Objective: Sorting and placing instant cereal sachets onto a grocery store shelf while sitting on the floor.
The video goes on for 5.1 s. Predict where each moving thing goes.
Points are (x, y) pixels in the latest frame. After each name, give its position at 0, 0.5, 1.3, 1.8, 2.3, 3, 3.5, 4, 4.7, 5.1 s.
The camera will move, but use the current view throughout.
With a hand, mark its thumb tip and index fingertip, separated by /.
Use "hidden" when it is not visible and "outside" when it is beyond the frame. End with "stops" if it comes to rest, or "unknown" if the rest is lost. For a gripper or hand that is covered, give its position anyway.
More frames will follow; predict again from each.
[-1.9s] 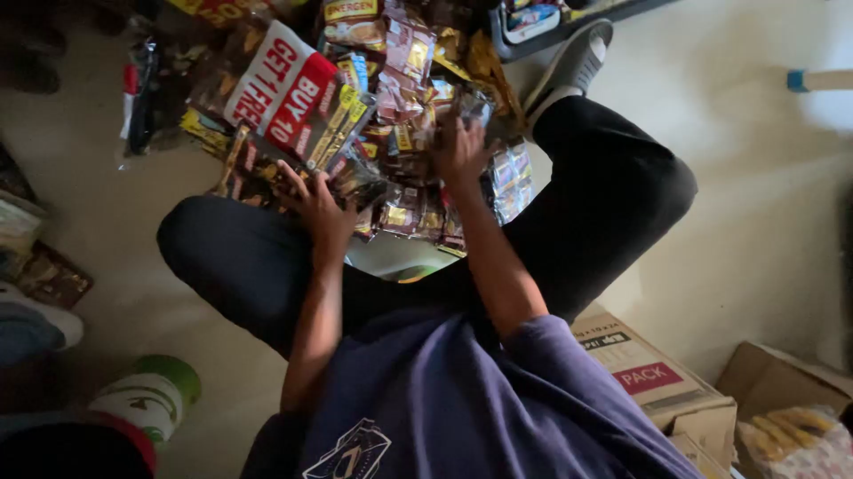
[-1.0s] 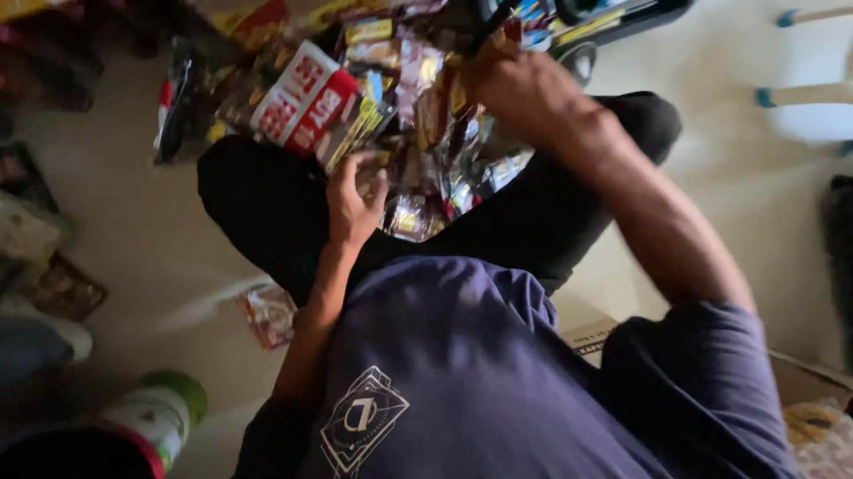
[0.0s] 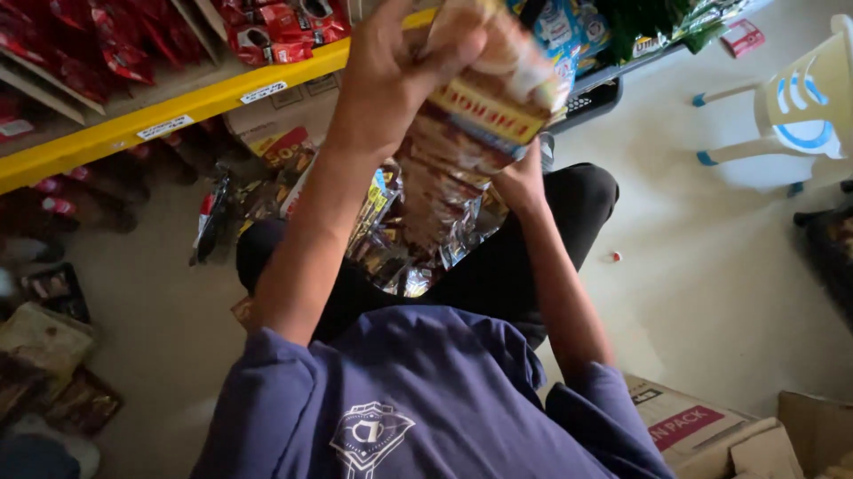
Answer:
brown Energen sachet strip: (460, 140) (378, 66) (470, 94) (505, 113) (510, 292) (509, 189) (501, 216) (471, 214) (439, 212) (438, 130)
left hand: (472, 44)/outside (275, 81)/outside (439, 213)/(444, 197) (412, 219)/(439, 221) (458, 170)/(426, 106) (515, 179)/(484, 74) (515, 229)/(491, 100) (458, 275)/(424, 170) (405, 130)/(421, 112) (399, 115)/(420, 93)
right hand: (468, 146)/(478, 113) outside outside (633, 19)/outside (643, 427)/(620, 393) (571, 134)/(586, 109) (582, 160)/(495, 170) (552, 126)/(531, 118) (516, 244)/(485, 232) (505, 244)/(508, 167)

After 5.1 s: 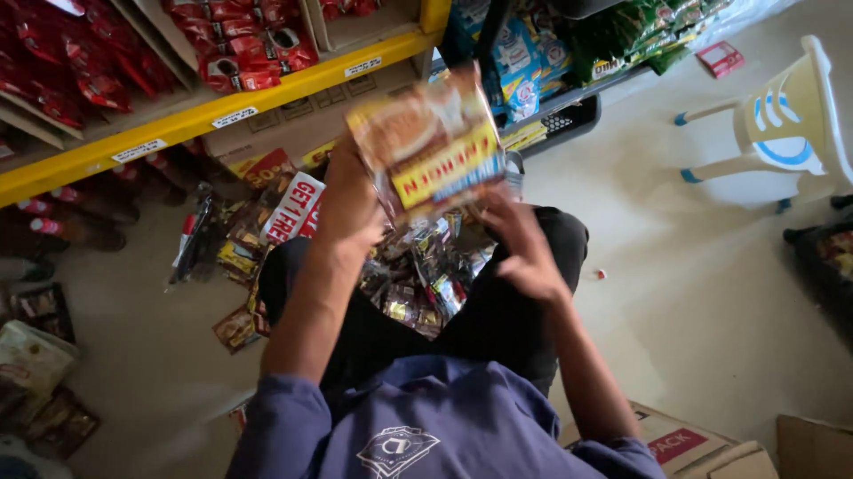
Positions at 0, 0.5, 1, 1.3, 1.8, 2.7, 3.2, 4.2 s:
brown Energen sachet strip: (429, 149) (417, 191) (415, 149) (437, 178) (459, 268) (358, 210) outside outside
left hand: (390, 135)/(411, 113) (338, 84)/(342, 51) (367, 114)/(390, 96) (409, 147)/(421, 113) (388, 235)/(419, 191) (284, 161)/(301, 149) outside outside
right hand: (496, 259)/(498, 184) (521, 291)/(523, 240) (447, 127)/(498, 77) (467, 145)/(440, 144) (473, 198)/(433, 193) (425, 246)/(413, 219) outside outside

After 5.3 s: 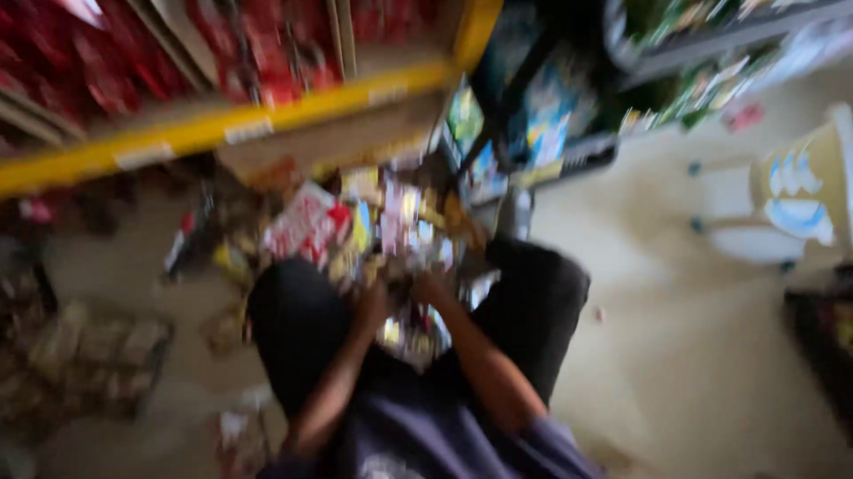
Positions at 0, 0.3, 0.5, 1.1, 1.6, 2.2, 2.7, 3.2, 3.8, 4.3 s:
brown Energen sachet strip: (400, 216) (400, 216) (400, 216) (400, 217) (403, 241) (420, 266) (395, 277) (399, 294) (371, 253) (392, 278)
left hand: (399, 291)/(388, 267) (393, 289)/(392, 279) (390, 288)/(390, 277) (383, 280)/(380, 277) (371, 264)/(392, 276) (373, 267)/(373, 253) (357, 254)/(326, 237) (367, 271)/(365, 251) (345, 234)/(340, 214) (367, 276)/(368, 249)
right hand: (410, 298)/(417, 285) (410, 315)/(402, 302) (409, 277)/(405, 263) (395, 261)/(398, 247) (403, 293)/(406, 285) (457, 289)/(456, 276) (441, 337)/(437, 304) (416, 330)/(412, 319) (424, 322)/(417, 322) (424, 287)/(414, 284)

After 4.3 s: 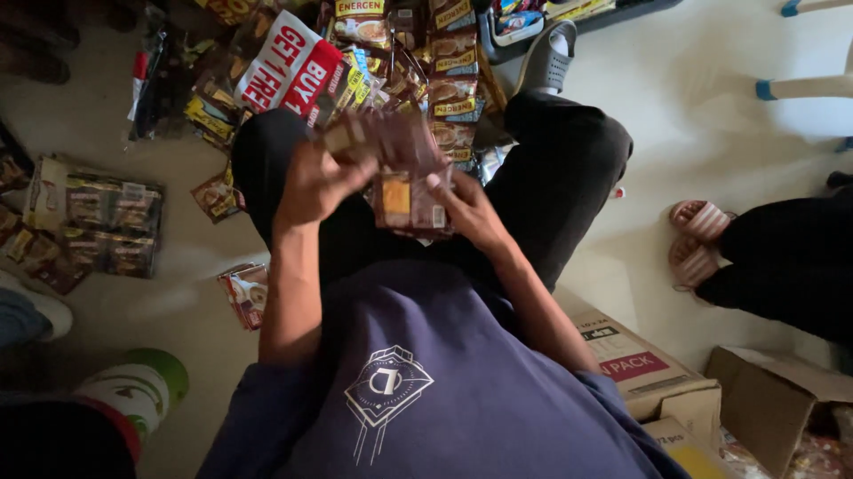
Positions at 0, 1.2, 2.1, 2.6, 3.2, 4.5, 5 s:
brown Energen sachet strip: (397, 170) (443, 116) (561, 65) (624, 86) (504, 182) (401, 206) (430, 187)
left hand: (365, 169)/(366, 132) (432, 134)/(412, 82) (447, 186)/(451, 166) (431, 169)/(431, 158) (438, 218)/(457, 181) (362, 184)/(377, 172) (401, 212)/(397, 170)
right hand: (436, 180)/(423, 175) (448, 154)/(451, 114) outside outside (592, 138)/(612, 116) (457, 243)/(432, 190) (464, 230)/(458, 189)

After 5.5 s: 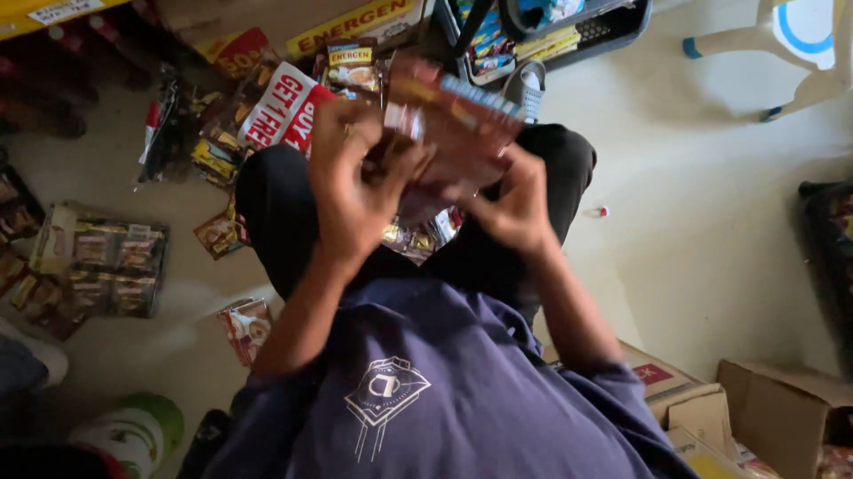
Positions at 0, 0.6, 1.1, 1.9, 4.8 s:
brown Energen sachet strip: (444, 136) (519, 68) (480, 120) (444, 186) (386, 153)
left hand: (415, 146)/(382, 120) (409, 210)/(415, 184) (431, 130)/(470, 133) (421, 146)/(420, 125) (376, 179)/(342, 144)
right hand: (450, 196)/(462, 154) (578, 61)/(627, 3) (503, 149)/(501, 104) (510, 160)/(465, 142) (433, 190)/(462, 134)

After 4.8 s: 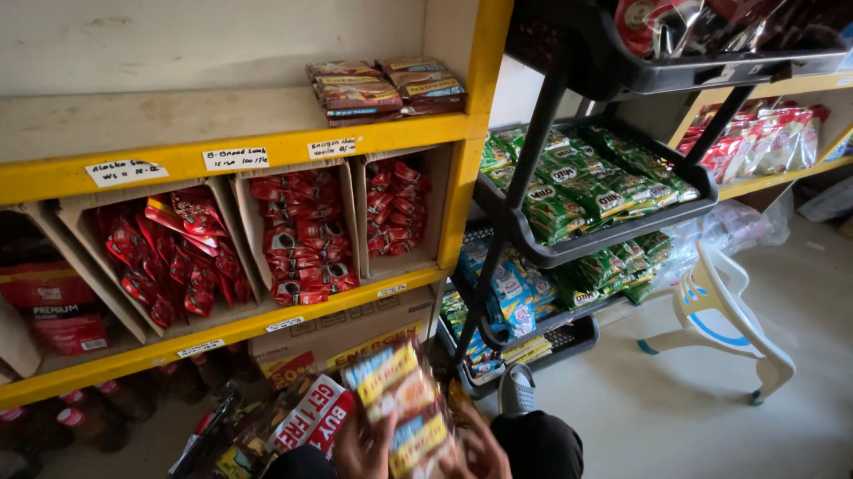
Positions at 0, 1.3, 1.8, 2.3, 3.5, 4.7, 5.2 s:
brown Energen sachet strip: (403, 410) (436, 44) (426, 28) (419, 31) hidden hidden hidden
left hand: (393, 434)/(366, 403) (437, 72)/(444, 27) (418, 61)/(439, 18) (418, 73)/(411, 10) (392, 422)/(386, 415) (425, 375)/(430, 365) (391, 382)/(397, 361)
right hand: (443, 444)/(465, 391) (468, 125)/(472, 102) (449, 321)/(452, 322) (443, 382)/(449, 375) (419, 429)/(427, 419) (395, 444)/(398, 436) (413, 387)/(426, 353)

